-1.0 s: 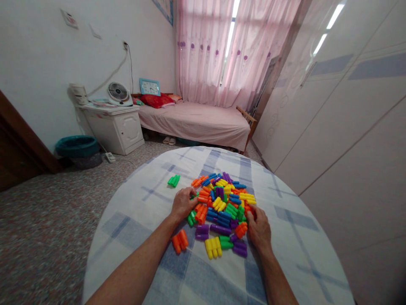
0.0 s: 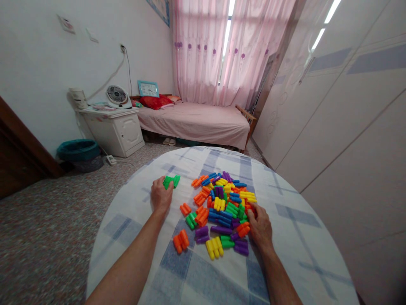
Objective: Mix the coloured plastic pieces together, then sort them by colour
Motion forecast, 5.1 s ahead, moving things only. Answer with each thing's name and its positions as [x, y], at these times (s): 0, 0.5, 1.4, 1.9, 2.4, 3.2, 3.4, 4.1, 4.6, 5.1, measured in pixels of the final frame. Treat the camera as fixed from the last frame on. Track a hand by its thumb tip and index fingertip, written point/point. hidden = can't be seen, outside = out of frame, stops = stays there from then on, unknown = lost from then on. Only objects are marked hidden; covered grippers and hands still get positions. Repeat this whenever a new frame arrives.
green plastic piece: [192, 220] [192, 220] [188, 206] [177, 188] stops
orange three-peg piece: [181, 241] [181, 241] [181, 241] [181, 241] [183, 239] [198, 204] [209, 196] [229, 187] stops
left hand: [171, 182]/[166, 177] [187, 187]/[189, 183] [189, 210]/[189, 202] [172, 191]/[172, 186] [182, 248]/[189, 215] [203, 207]/[201, 197] [213, 201]/[213, 189] [196, 191]/[198, 187] [231, 207]/[234, 199] [242, 216]/[245, 207]

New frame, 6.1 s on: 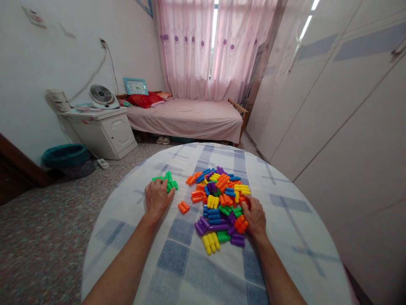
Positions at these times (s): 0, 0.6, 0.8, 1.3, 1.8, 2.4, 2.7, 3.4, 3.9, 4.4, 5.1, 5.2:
green plastic piece: [224, 211] [224, 211] [225, 209] [226, 210] [225, 205] [220, 202] [179, 183] [156, 189] stops
orange plastic piece: [191, 180] [191, 180] [191, 180] [191, 180] [191, 180] [191, 180] [191, 180] [191, 180] [193, 180] [188, 169] [187, 164] [187, 164]
left hand: [173, 187]/[168, 183] [229, 218]/[223, 206] [226, 215]/[223, 205] [228, 215]/[225, 206] [225, 211]/[225, 203] [225, 209]/[222, 197] [183, 186]/[177, 179] [183, 181]/[184, 176] [194, 184]/[194, 183] [186, 172]/[187, 171] [193, 176]/[200, 171] [195, 180]/[204, 176]

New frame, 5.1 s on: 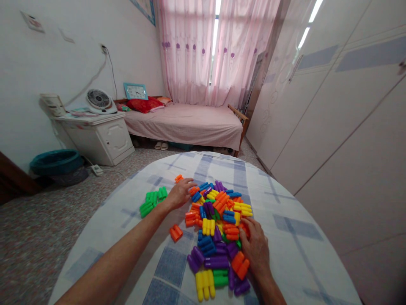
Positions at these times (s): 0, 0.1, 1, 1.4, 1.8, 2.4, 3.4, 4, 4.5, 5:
orange plastic piece: [193, 191] [191, 188] [177, 174] [175, 177] [173, 182] stops
orange two-peg piece: [176, 233] [176, 233] [176, 233] [176, 233] [176, 233] [179, 233] [177, 183] [177, 187] stops
left hand: [188, 192]/[197, 186] [191, 197]/[202, 191] [179, 176]/[179, 172] [185, 182]/[186, 175] [199, 197]/[199, 192] [185, 233]/[186, 217] [179, 186]/[179, 180] [171, 207]/[168, 197] [208, 214]/[210, 204] [212, 213]/[213, 205]

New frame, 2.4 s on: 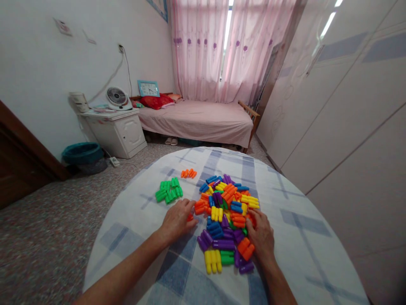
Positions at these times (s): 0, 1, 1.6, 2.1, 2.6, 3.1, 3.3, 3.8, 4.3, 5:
orange two-peg piece: [190, 217] [188, 174] [188, 177] stops
green plastic piece: hidden hidden hidden hidden [219, 198] [223, 196] [198, 192] [175, 195] [168, 197] [168, 197]
left hand: [195, 218]/[197, 205] [190, 177]/[190, 172] [183, 195]/[180, 186] [217, 203]/[218, 194] [220, 202]/[222, 195] [223, 200]/[220, 192] [200, 195]/[198, 187] [180, 196]/[178, 189] [220, 194]/[215, 189] [210, 193]/[210, 194]

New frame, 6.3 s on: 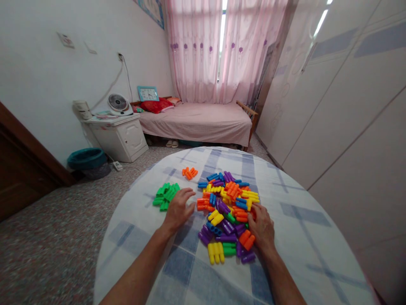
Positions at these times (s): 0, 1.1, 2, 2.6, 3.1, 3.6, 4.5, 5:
orange plastic piece: [202, 204] [188, 166] [193, 168] [193, 168] [193, 168] [193, 168] hidden hidden
orange plastic piece: hidden [207, 198] [207, 198] [182, 169] stops
orange plastic piece: hidden hidden hidden [213, 182] [213, 182] [213, 182] [189, 168] [188, 169]
left hand: [192, 202]/[195, 194] [190, 167]/[187, 163] [207, 202]/[209, 196] [184, 171]/[180, 169] [200, 177]/[200, 174] [213, 184]/[213, 182] [188, 172]/[190, 167] [207, 193]/[212, 186]

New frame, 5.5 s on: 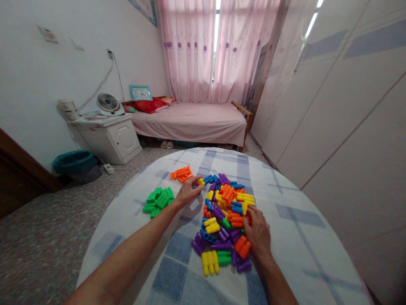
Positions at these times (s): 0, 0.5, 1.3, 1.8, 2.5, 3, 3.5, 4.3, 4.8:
yellow plastic piece: [200, 182] [197, 210] [198, 210] [198, 210] [198, 210] [198, 210] [198, 210] hidden hidden
blue plastic piece: [195, 184] [195, 184] [197, 187] [208, 169] [212, 162] stops
blue plastic piece: [207, 179] [207, 179] [207, 179] [207, 179] [210, 176] [213, 168] stops
purple plastic piece: hidden [213, 187] [213, 187] [213, 187] [213, 187] [214, 187] [208, 187] [200, 197] [200, 197]
left hand: [202, 187]/[203, 178] [196, 217]/[204, 202] [198, 191]/[200, 184] [210, 168]/[205, 164] [209, 179]/[207, 177] [215, 183]/[212, 182] [207, 188]/[208, 190] [194, 196]/[199, 196] [191, 194]/[197, 191]
right hand: [246, 217]/[244, 210] [246, 217]/[245, 210] [246, 217]/[244, 210] [246, 217]/[243, 210] [246, 217]/[244, 210] [246, 217]/[244, 210] [246, 217]/[244, 210] [251, 195]/[251, 188] [215, 178]/[219, 175]

